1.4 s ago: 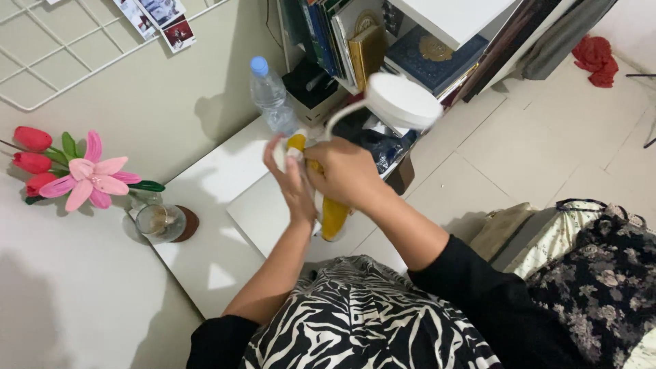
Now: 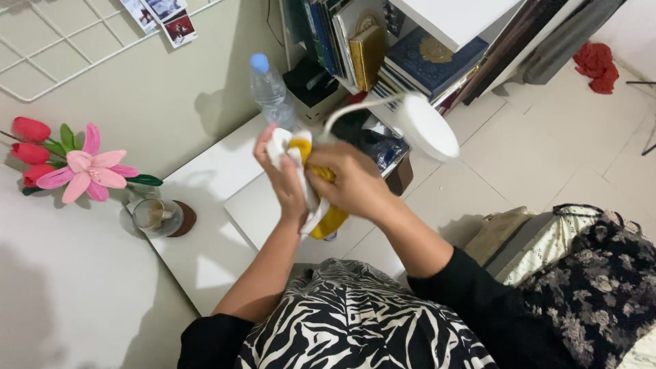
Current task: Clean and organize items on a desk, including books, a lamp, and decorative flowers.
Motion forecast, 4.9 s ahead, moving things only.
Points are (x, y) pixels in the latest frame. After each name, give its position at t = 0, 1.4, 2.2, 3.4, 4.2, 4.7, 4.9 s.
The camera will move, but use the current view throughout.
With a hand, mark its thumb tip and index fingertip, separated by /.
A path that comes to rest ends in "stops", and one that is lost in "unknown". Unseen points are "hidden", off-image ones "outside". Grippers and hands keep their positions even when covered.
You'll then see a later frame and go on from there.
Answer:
white gooseneck desk lamp: (426, 128) (405, 90) (361, 87) (421, 111) (390, 105) (365, 86) (399, 102)
yellow cloth: (326, 210) (367, 196) (363, 211) (369, 214) (355, 211) (353, 214) (360, 212)
left hand: (285, 156)/(271, 131) (306, 149)/(326, 134) (300, 153)/(323, 143) (325, 155)/(346, 146) (305, 153)/(323, 142) (306, 155)/(326, 142) (317, 154)/(336, 145)
right hand: (311, 177)/(308, 164) (356, 159)/(350, 142) (356, 183)/(348, 171) (369, 188)/(364, 174) (363, 191)/(357, 177) (361, 187)/(355, 173) (366, 189)/(358, 173)

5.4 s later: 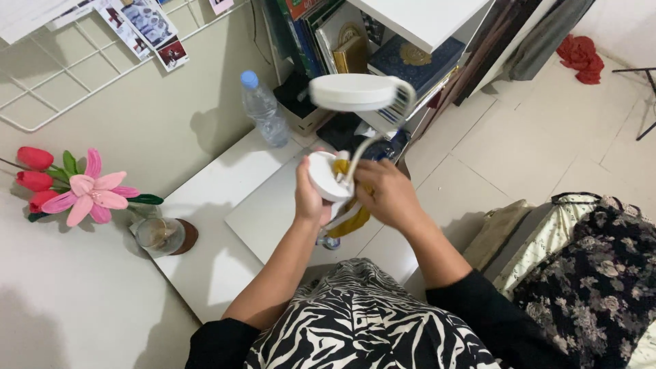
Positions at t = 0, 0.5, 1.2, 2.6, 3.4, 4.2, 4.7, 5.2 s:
white gooseneck desk lamp: (354, 92) (392, 112) (424, 127) (313, 92) (295, 84) (365, 93) (367, 116) (390, 136)
yellow cloth: (351, 215) (360, 216) (346, 219) (328, 220) (345, 219) (350, 177) (374, 181) (384, 192)
left hand: (304, 159)/(327, 150) (308, 163)/(328, 152) (308, 166)/(308, 147) (265, 164)/(286, 146) (265, 154)/(289, 138) (292, 180)/(315, 163) (296, 166)/(331, 159) (303, 172)/(338, 157)
right hand: (359, 190)/(354, 178) (358, 185)/(349, 171) (335, 173)/(332, 169) (336, 198)/(323, 186) (353, 183)/(347, 170) (387, 109)/(372, 125) (412, 107)/(401, 125) (407, 101)/(402, 130)

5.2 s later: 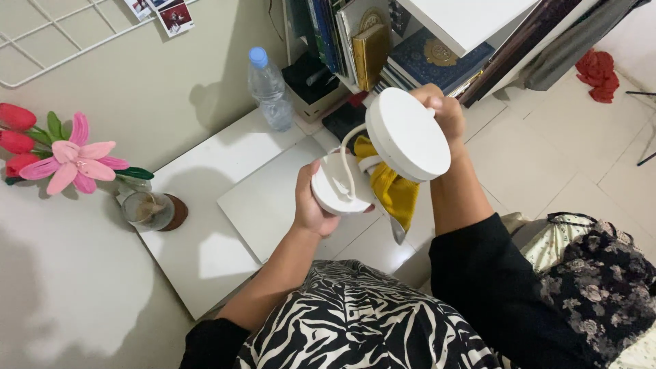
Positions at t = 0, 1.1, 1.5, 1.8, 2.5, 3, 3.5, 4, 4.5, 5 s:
white gooseneck desk lamp: (408, 134) (383, 144) (375, 173) (383, 178) (401, 188) (418, 190) (445, 182) (451, 155) (426, 194) (417, 179)
yellow cloth: (395, 192) (390, 195) (445, 216) (402, 181) (421, 186) (494, 147) (486, 177) (459, 183) (476, 151) (473, 141)
left hand: (313, 162)/(349, 150) (370, 162)/(379, 140) (354, 149)/(381, 147) (379, 168)/(406, 160) (408, 162)/(421, 166) (410, 159)/(435, 172) (442, 159)/(465, 173) (438, 168)/(464, 168) (421, 153)/(448, 164) (416, 152)/(435, 147)
right hand: (431, 100)/(421, 130) (391, 162)/(392, 115) (440, 172)/(447, 149) (423, 166)/(438, 133) (427, 136)/(425, 134) (575, 125)/(538, 121) (469, 171)/(482, 148) (457, 178)/(473, 157) (456, 149)/(473, 127) (480, 117)/(473, 109)

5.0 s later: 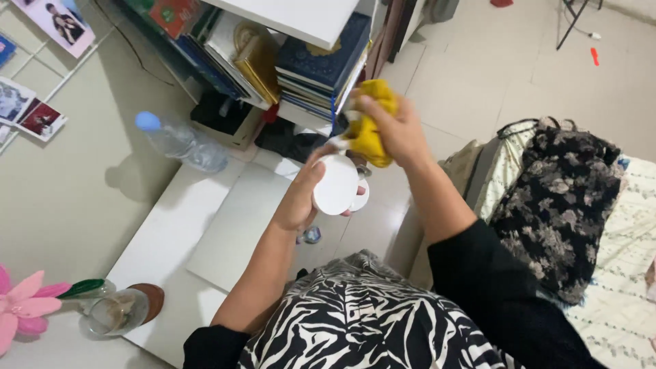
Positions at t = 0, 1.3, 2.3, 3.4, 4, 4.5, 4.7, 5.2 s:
white gooseneck desk lamp: (334, 184) (309, 181) (127, 249) (185, 208) (189, 209) (180, 206) stops
yellow cloth: (370, 125) (357, 167) (270, 228) (271, 222) (270, 220) (211, 274) (169, 284) (145, 267)
clear drinking glass: (117, 311) (117, 311) (117, 311) (117, 311) (117, 311) (117, 311) (117, 311) (102, 312)
left hand: (319, 161)/(339, 145) (332, 191)/(295, 163) (165, 241)/(131, 234) (227, 213)/(189, 198) (230, 220)/(167, 212) (161, 299)/(122, 326) (128, 308)/(69, 359) (103, 299)/(52, 338)
right hand: (363, 101)/(356, 93) (329, 177)/(336, 156) (250, 227)/(249, 220) (252, 209)/(251, 198) (256, 213)/(252, 209) (193, 276)/(188, 271) (149, 284)/(153, 279) (130, 262)/(135, 256)

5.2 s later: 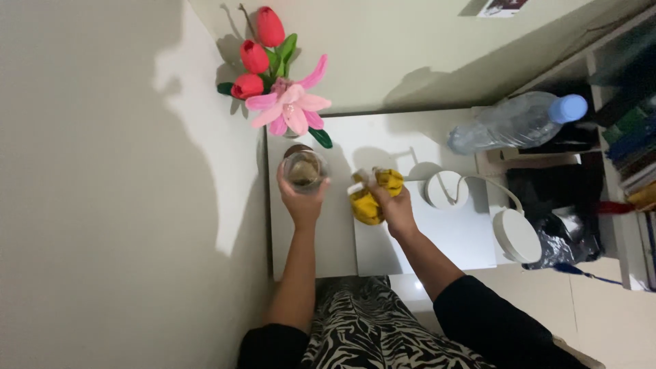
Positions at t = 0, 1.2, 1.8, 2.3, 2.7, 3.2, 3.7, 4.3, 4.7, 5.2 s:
yellow cloth: (371, 198) outside (456, 348) (424, 302) (415, 270) (424, 244) (451, 235) (434, 264) (416, 324) (470, 305)
clear drinking glass: (303, 171) outside (446, 354) (398, 270) (397, 239) (402, 216) stops
brown wooden coaster: (297, 151) (297, 151) (297, 151) (297, 151) (297, 151) (297, 151) (307, 170) (366, 209) (386, 251) (429, 268)
left hand: (328, 179)/(284, 161) outside/(427, 304) outside/(426, 295) (409, 284)/(383, 248) (403, 253)/(391, 217) (406, 239)/(400, 201) (334, 183)/(299, 158) (363, 241)/(371, 197) (375, 284)/(400, 251) (445, 297)/(434, 252)
right hand: (374, 186)/(373, 180) (487, 343)/(458, 308) (485, 299)/(448, 281) (445, 275)/(428, 254) (433, 249)/(425, 233) (444, 226)/(432, 215) (505, 216)/(480, 201) (490, 262)/(466, 223) (414, 313)/(418, 288) (478, 293)/(480, 282)

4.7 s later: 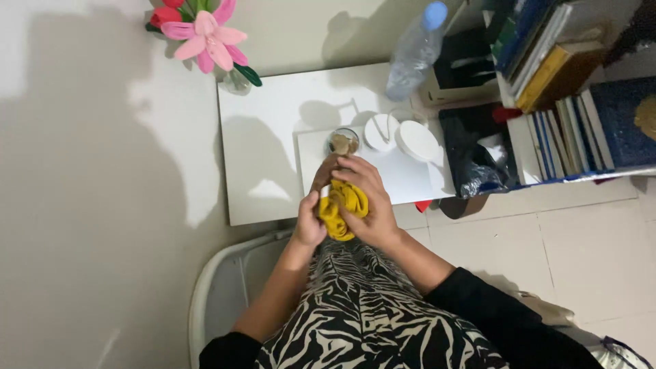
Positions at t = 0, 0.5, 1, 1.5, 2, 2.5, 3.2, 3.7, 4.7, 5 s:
yellow cloth: (341, 208) (414, 217) (393, 223) (341, 174) (290, 103) (282, 95) (410, 159) (608, 319) (601, 355) (631, 346)
brown wooden coaster: (327, 172) (378, 193) (378, 191) (378, 184) stops
glass vase with pink and red flowers: (205, 37) (205, 37) (205, 37) (205, 37) (215, 63) (222, 70) (357, 90) (579, 236) outside outside
left hand: (310, 189)/(333, 163) (391, 213)/(376, 174) (379, 203)/(381, 173) (311, 149)/(305, 136) (236, 78)/(225, 72) (231, 95)/(229, 85) (352, 137)/(349, 124) (492, 235)/(486, 238) (579, 251)/(572, 266) (581, 273)/(576, 277)
right hand: (342, 203)/(337, 174) (418, 204)/(421, 195) (399, 209)/(398, 200) (347, 155)/(345, 148) (297, 83)/(299, 75) (287, 76)/(287, 70) (441, 135)/(427, 125) (606, 308)/(626, 296) (608, 342)/(621, 328) outside

